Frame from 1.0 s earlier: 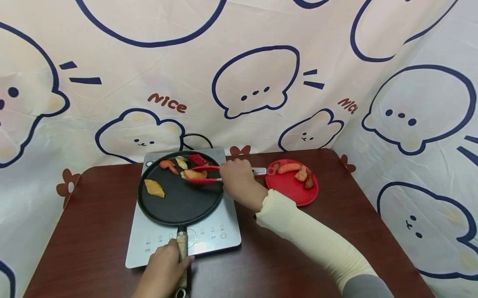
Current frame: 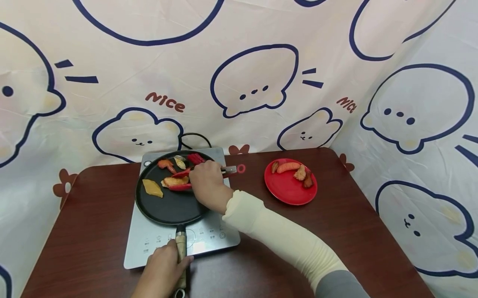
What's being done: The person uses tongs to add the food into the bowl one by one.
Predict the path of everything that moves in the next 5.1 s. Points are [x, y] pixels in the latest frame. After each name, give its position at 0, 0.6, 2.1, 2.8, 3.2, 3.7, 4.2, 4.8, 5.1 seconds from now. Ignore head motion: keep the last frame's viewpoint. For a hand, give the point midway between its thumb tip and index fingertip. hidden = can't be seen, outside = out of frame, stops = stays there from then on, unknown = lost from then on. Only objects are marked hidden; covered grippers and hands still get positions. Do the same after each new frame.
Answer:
red kitchen tongs: [188, 179] [185, 180] [302, 175] [316, 185] [317, 192] [319, 190] [321, 191] [315, 185] [291, 181]
dark brown drumstick: [308, 180] [308, 180] [308, 180] [308, 180] [308, 180] [309, 175] [309, 173] [300, 167] [271, 163]
right hand: [195, 182] [192, 183] [301, 180] [320, 195] [321, 212] [324, 209] [329, 207] [320, 197] [295, 190]

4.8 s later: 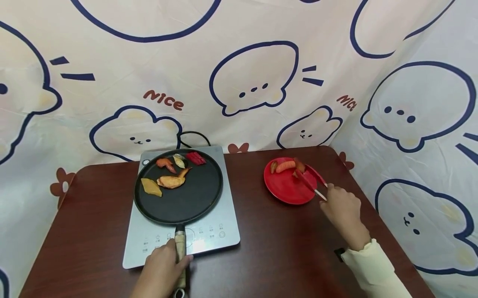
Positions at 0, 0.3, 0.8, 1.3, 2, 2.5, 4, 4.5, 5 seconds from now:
red kitchen tongs: [315, 184] [291, 180] [233, 181] [221, 183] [221, 182] [222, 184] [281, 178] [281, 187] [283, 190]
dark brown drumstick: [300, 166] [271, 162] [211, 168] [199, 172] stops
small brown meat piece: [273, 167] [273, 167] [273, 167] [273, 167] [273, 167] [273, 167] [273, 167] [271, 175] [273, 177]
right hand: [320, 196] [295, 188] [242, 192] [228, 191] [228, 190] [229, 192] [279, 196] [282, 206] [284, 210]

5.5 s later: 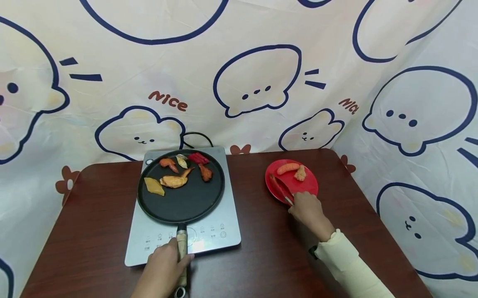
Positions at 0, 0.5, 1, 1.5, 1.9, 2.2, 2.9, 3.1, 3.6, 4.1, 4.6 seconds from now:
red kitchen tongs: [285, 192] [271, 185] [223, 191] [203, 195] [197, 196] [198, 196] [191, 196] [191, 196] [194, 196] [210, 187] [284, 175]
small brown meat piece: [273, 178] [253, 171] [197, 186] [176, 194] [170, 197] [170, 197] [166, 198] stops
right hand: [288, 212] [274, 199] [228, 196] [206, 196] [200, 198] [201, 197] [195, 196] [195, 195] [198, 196] [214, 191] [284, 181]

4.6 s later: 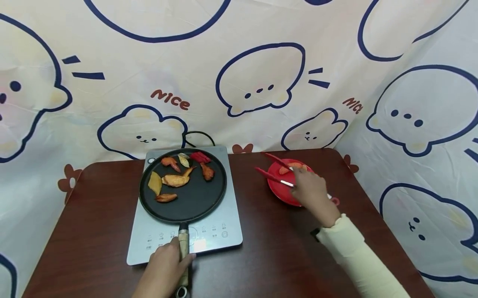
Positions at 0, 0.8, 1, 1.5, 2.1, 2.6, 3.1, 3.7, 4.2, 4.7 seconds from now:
red kitchen tongs: [286, 175] [310, 164] [310, 163] [308, 165] [308, 158] [265, 160] [228, 173] [215, 177] stops
pink sausage: [288, 167] [288, 167] [289, 167] [287, 169] [282, 161] [238, 169] [205, 186] [198, 189] stops
right hand: [287, 181] [311, 159] [310, 159] [308, 167] [304, 157] [265, 160] [231, 176] [220, 175] [220, 179] [222, 180]

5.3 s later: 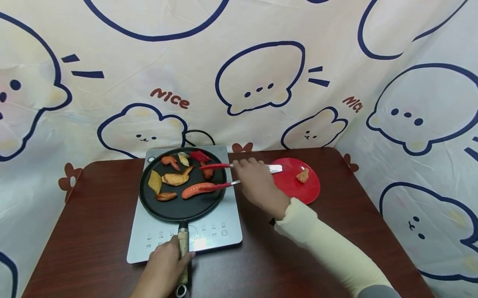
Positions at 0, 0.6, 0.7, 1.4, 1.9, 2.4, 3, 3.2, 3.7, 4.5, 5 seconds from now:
red kitchen tongs: [230, 175] [306, 178] [310, 185] [309, 192] [311, 191] [299, 186] [250, 185] [239, 191] [221, 200] [213, 200] [214, 200]
breaded fried chicken piece: [302, 175] [302, 175] [302, 175] [302, 175] [305, 175] [282, 171] [227, 178] [213, 188] [191, 202] [187, 205] [187, 205]
right hand: [235, 177] [302, 197] [305, 202] [301, 208] [308, 208] [298, 199] [257, 194] [243, 198] [223, 200] [216, 196] [216, 196]

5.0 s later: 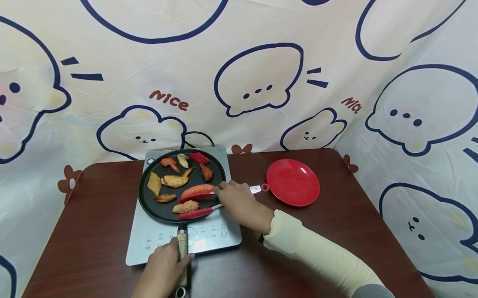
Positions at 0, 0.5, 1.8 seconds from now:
red kitchen tongs: [213, 201] [231, 185] [314, 197]
right hand: [215, 198] [234, 192] [315, 203]

